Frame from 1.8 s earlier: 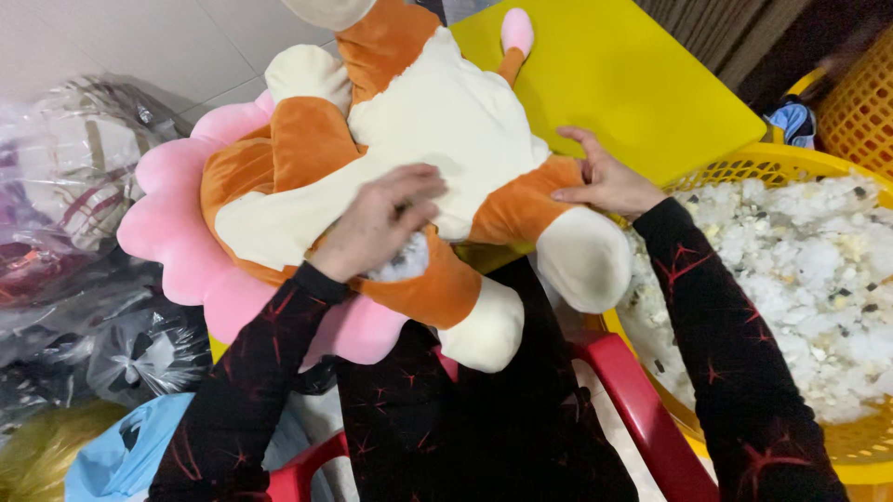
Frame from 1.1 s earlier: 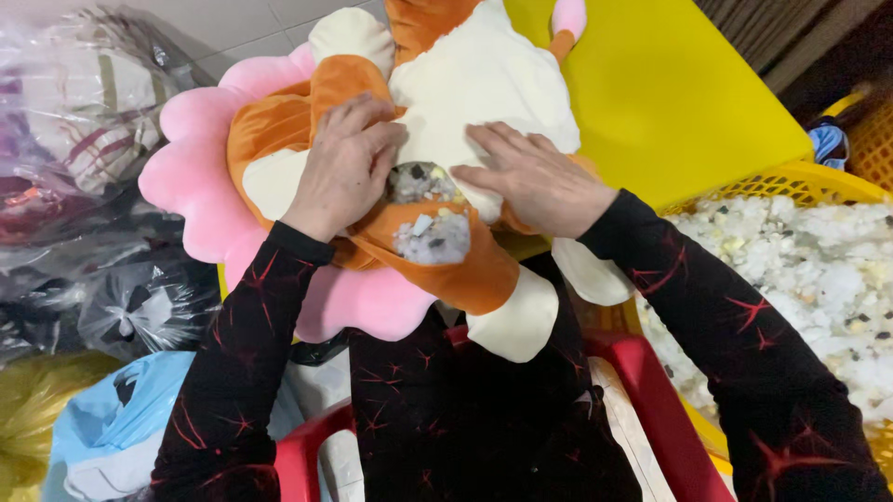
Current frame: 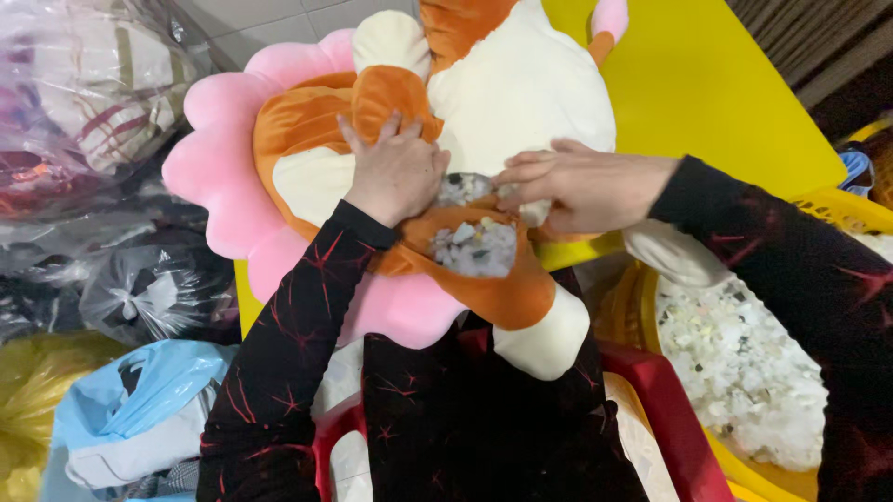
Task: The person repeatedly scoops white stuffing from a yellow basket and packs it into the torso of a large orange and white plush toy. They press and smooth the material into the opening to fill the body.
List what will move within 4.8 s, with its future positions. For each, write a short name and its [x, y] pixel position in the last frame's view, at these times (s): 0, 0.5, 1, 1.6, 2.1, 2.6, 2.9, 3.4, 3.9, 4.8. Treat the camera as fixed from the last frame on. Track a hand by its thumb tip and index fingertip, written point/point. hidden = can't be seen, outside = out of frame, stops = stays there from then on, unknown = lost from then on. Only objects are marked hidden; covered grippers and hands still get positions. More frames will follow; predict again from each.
orange and white plush lion with pink mane: [441, 148] [459, 174] [467, 168] [456, 164] [465, 147] [456, 151] [444, 164] [442, 162] [439, 152] [420, 153]
left hand: [439, 160]/[427, 166] [526, 230]/[496, 176] [520, 170]/[508, 169] [516, 131]/[535, 100] [516, 124]/[510, 100] [524, 155]/[483, 49] [522, 157]/[468, 48] [527, 143]/[465, 54] [432, 61]/[420, 74] [429, 87]/[415, 59]
right hand: [548, 233]/[503, 212] [592, 213]/[571, 215] [614, 176]/[598, 159] [550, 168]/[544, 159] [675, 107]/[664, 91] [587, 103]/[611, 79] [534, 136]/[542, 101] [550, 112]/[555, 60] [533, 85]/[539, 15] [501, 35]/outside

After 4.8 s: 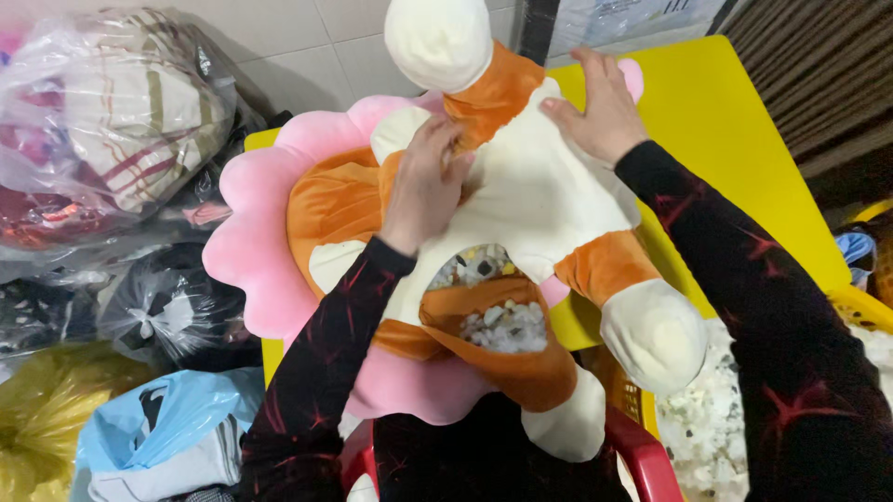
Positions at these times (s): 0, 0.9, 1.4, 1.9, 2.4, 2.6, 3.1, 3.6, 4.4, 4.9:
orange and white plush lion with pink mane: [453, 220] [481, 212] [505, 204] [492, 199] [466, 200] [470, 205] [465, 199] [463, 199] [453, 202] [445, 205]
left hand: [469, 164]/[457, 133] [564, 233]/[559, 200] [621, 302]/[653, 229] [497, 198]/[477, 155] [498, 181]/[472, 150] [515, 165]/[483, 128] [508, 166]/[499, 146] [491, 142]/[482, 137] [491, 127]/[477, 131] [510, 126]/[471, 66]
right hand: [546, 107]/[575, 51] [681, 231]/[665, 221] [654, 226]/[665, 191] [560, 266]/[530, 210] [490, 97]/[515, 6] [495, 81]/[508, 57] [535, 67]/[568, 16] [514, 164]/[511, 126] [565, 124]/[536, 123] [525, 136]/[521, 103]

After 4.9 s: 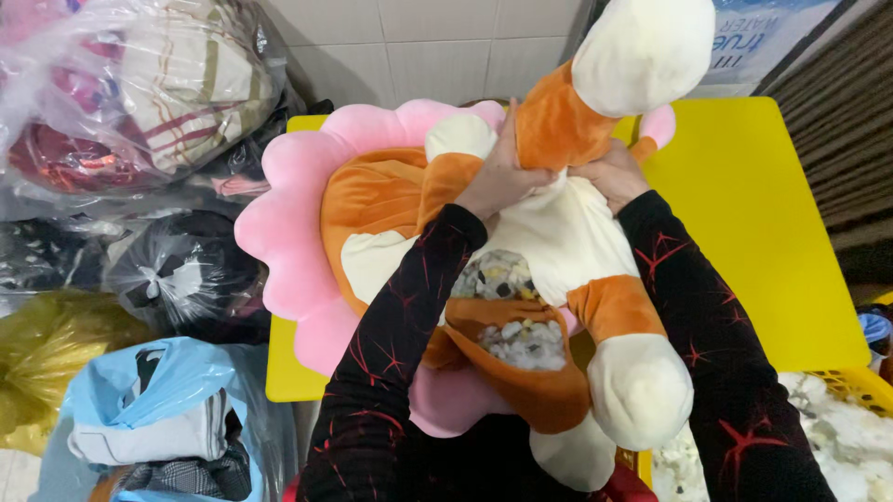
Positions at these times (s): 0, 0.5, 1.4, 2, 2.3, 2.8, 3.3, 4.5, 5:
orange and white plush lion with pink mane: [474, 223] [493, 239] [589, 271] [589, 271] [589, 271] [589, 271] [589, 271] [471, 196] [462, 174]
handful of white stuffing: hidden hidden hidden hidden hidden outside outside [486, 224] [497, 218]
left hand: [553, 159]/[524, 95] [581, 241]/[569, 175] outside outside outside outside/[794, 501] outside/[802, 498] [461, 271]/[451, 196] [491, 276]/[493, 232]
right hand: [562, 171]/[563, 138] [583, 267]/[600, 194] outside outside outside outside outside [522, 252]/[528, 205] [542, 239]/[548, 238]

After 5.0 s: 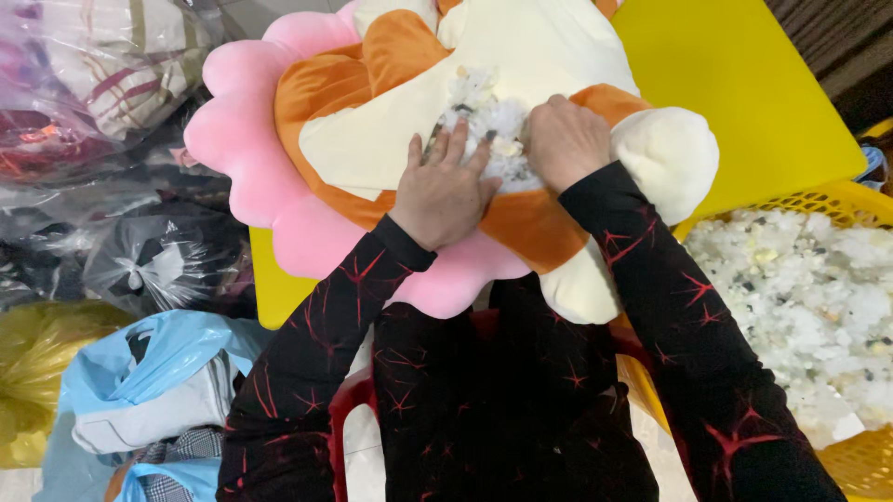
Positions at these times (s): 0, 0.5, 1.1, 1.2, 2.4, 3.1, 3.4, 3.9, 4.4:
orange and white plush lion with pink mane: [440, 95] [443, 92] [444, 93] [444, 94] [452, 91] [459, 81] [458, 98] [455, 86] [465, 98]
handful of white stuffing: [484, 123] [487, 130] [502, 131] [493, 121] [489, 129] [504, 129] [513, 128] [517, 126] [515, 148]
left hand: [491, 184]/[483, 140] [497, 181]/[485, 146] [491, 177]/[505, 105] [526, 175]/[529, 119] [483, 168]/[469, 134] [467, 120]/[466, 113] [472, 149]/[469, 92] [468, 138]/[484, 99] [486, 168]/[484, 155]
right hand: [534, 140]/[539, 138] [538, 139]/[542, 144] [555, 108]/[566, 109] [552, 104]/[566, 107] [509, 143]/[514, 138] [521, 103]/[531, 41] [552, 49]/[556, 22] [586, 169]/[550, 136] [568, 164]/[568, 162]

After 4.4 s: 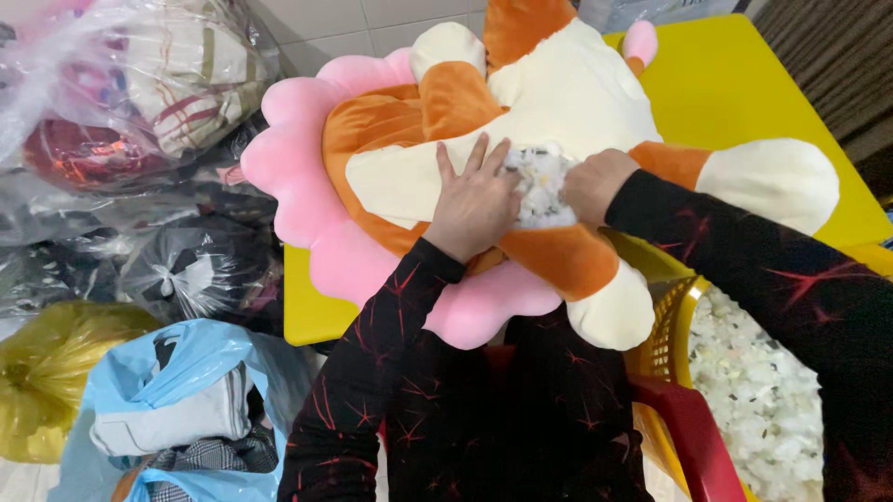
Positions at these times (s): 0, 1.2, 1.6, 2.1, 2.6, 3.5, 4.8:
left hand: [511, 199]/[510, 187] [532, 170]/[517, 76] [491, 103]/[496, 56] [523, 187]/[503, 86] [500, 176]/[500, 132] [518, 277]/[522, 242] [525, 176]/[497, 132]
right hand: [587, 204]/[587, 202] [569, 171]/[575, 94] [575, 173]/[582, 149] [534, 168]/[567, 78] [574, 168]/[573, 138] [543, 285]/[572, 263] [577, 134]/[587, 71]

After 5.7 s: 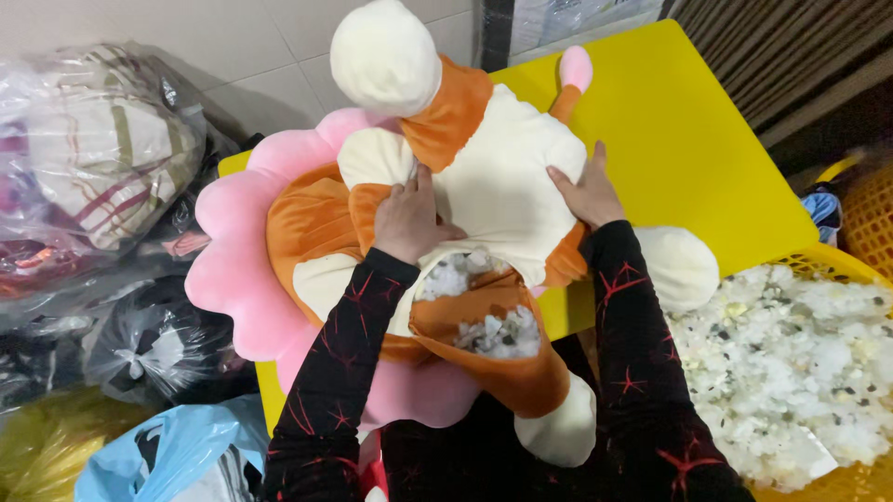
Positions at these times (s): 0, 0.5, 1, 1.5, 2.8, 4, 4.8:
orange and white plush lion with pink mane: [444, 226] [443, 223] [450, 219] [449, 219] [449, 211] [443, 224] [467, 209]
left hand: [460, 239]/[418, 164] [477, 203]/[432, 165] [489, 173]/[453, 193] [508, 168]/[529, 81] [518, 198]/[516, 130] [504, 200]/[524, 168] [527, 198]/[564, 136]
right hand: [551, 168]/[606, 136] [560, 167]/[611, 114] [537, 189]/[592, 136] [539, 172]/[612, 111] [536, 180]/[565, 130] [532, 170]/[540, 138] [547, 193]/[585, 133]

